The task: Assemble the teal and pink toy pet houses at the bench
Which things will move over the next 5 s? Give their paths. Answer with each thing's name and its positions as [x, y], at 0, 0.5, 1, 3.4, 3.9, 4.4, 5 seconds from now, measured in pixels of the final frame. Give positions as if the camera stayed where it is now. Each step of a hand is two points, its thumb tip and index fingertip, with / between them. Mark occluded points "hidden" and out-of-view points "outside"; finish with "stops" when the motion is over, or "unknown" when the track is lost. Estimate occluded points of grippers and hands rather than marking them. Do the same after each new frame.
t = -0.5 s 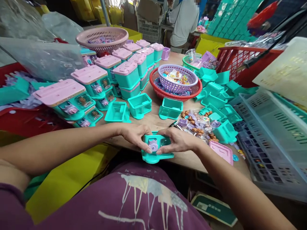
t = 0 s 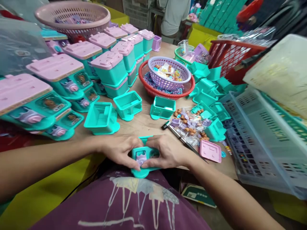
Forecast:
teal toy house body with purple latch: [145, 158] [154, 143] [150, 134] [151, 125] stops
round lavender basket of packets: [169, 73] [169, 73] [169, 73] [172, 60] [178, 40] [174, 55] [170, 69]
left hand: [142, 165]/[138, 157] [142, 156]/[146, 156] [142, 143]/[147, 138] [166, 73]/[169, 74] [169, 58]/[171, 60] [171, 63]/[175, 59] [166, 80]/[168, 81]
right hand: [145, 164]/[151, 153] [153, 160]/[152, 153] [148, 146]/[149, 137] unknown

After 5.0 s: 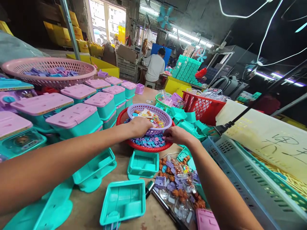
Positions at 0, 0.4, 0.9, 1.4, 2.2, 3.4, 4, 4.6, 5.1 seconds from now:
teal toy house body with purple latch: [123, 203] [123, 203] [128, 199] [129, 202] [129, 210] [132, 201] [131, 200] [130, 197] [130, 197]
small pink knob: hidden hidden outside outside outside outside outside [135, 229] outside
left hand: [145, 131]/[148, 130] [139, 159]/[143, 151] outside/[114, 223] outside/[118, 223] outside outside outside outside outside
right hand: [165, 138]/[165, 138] [169, 135]/[168, 136] outside outside outside outside outside outside outside

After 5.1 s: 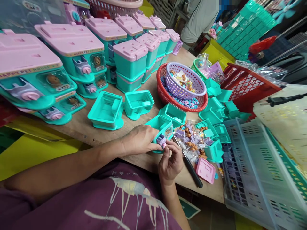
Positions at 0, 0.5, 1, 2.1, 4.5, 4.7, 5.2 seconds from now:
white plastic crate with handwriting: [285, 121] [285, 121] [285, 121] [285, 121] [285, 121] [285, 121] [291, 131]
left hand: [162, 147]/[152, 142] [162, 147]/[152, 142] [161, 147]/[153, 141] [161, 146]/[154, 140] outside outside outside

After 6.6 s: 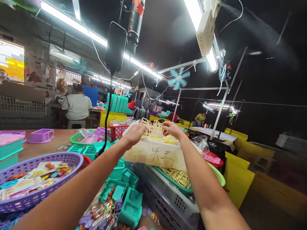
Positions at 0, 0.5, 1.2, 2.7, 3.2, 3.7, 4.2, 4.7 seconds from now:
bunch of pale yellow plastic part frames: [147, 127] [157, 128] [143, 125] [128, 121] [125, 118] [146, 131] outside outside
left hand: [148, 126]/[149, 132] [154, 117]/[162, 126] [144, 122]/[147, 122] [119, 111]/[131, 115] [117, 112]/[130, 115] [144, 143]/[149, 139] outside unknown
right hand: [161, 128]/[161, 127] [164, 118]/[165, 118] [159, 145]/[154, 143] [133, 137]/[135, 136] [143, 123]/[146, 126] [150, 114]/[150, 117] outside outside

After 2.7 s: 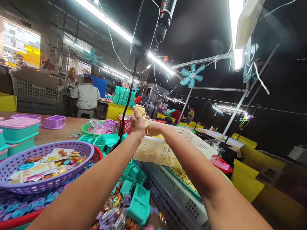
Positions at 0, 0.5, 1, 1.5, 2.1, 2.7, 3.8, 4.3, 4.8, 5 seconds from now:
bunch of pale yellow plastic part frames: [141, 116] [139, 113] [164, 129] outside outside outside outside outside outside outside
left hand: [134, 104]/[145, 109] [132, 105]/[144, 110] [163, 143]/[169, 139] outside unknown
right hand: [144, 133]/[145, 132] [155, 119]/[157, 123] [167, 111]/[166, 114] outside outside outside unknown

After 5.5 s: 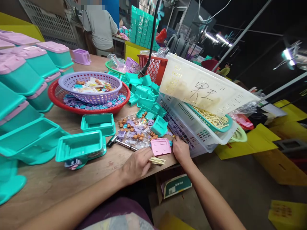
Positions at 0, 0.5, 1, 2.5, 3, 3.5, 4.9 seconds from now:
bunch of pale yellow plastic part frames: [157, 161] [156, 162] [168, 151] [23, 207] [64, 189] [90, 136] [105, 124]
left hand: [150, 161]/[156, 162] [148, 162]/[156, 162] [161, 150]/[165, 151] [1, 217]/[11, 206] unknown
right hand: [176, 142]/[175, 143] [174, 138]/[173, 139] [174, 149]/[172, 144] unknown

